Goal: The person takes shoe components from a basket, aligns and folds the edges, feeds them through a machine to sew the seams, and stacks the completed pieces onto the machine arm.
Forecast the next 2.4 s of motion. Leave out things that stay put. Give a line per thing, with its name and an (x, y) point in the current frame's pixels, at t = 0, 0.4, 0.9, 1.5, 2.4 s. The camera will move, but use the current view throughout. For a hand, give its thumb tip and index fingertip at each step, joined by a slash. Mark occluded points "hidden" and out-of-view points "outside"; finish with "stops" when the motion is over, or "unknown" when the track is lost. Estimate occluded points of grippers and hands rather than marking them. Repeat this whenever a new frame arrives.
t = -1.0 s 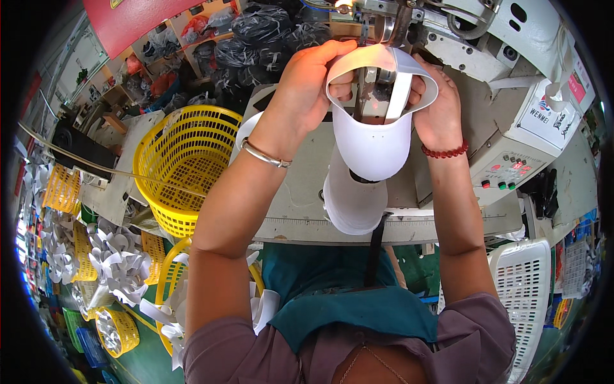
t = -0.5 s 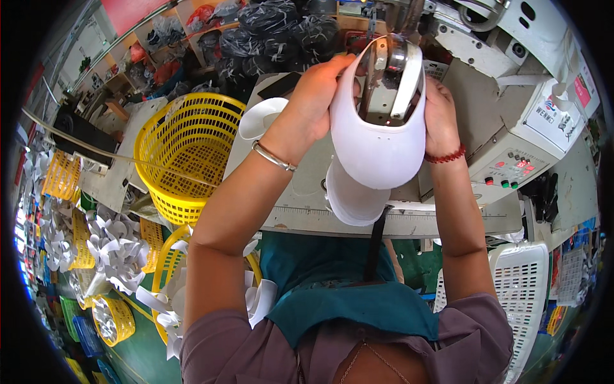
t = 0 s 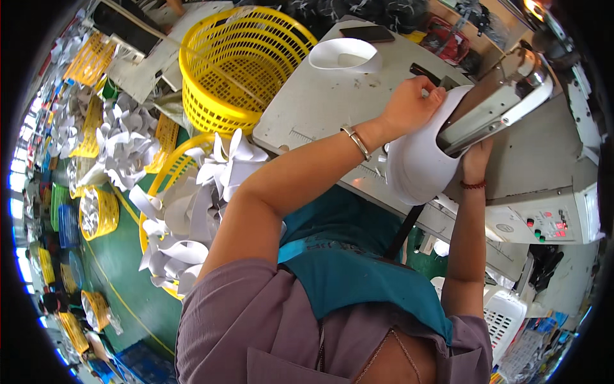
white shoe upper: hidden hidden (229, 148) (306, 197) (380, 185)
left hand: (440, 91)/(432, 98) (324, 154)/(324, 151) (262, 165)/(261, 158) (325, 216)/(336, 200) (361, 162)/(367, 150)
right hand: (475, 126)/(470, 116) (471, 150)/(471, 141) (438, 198)/(440, 192) (330, 201)/(321, 192) (398, 192)/(394, 180)

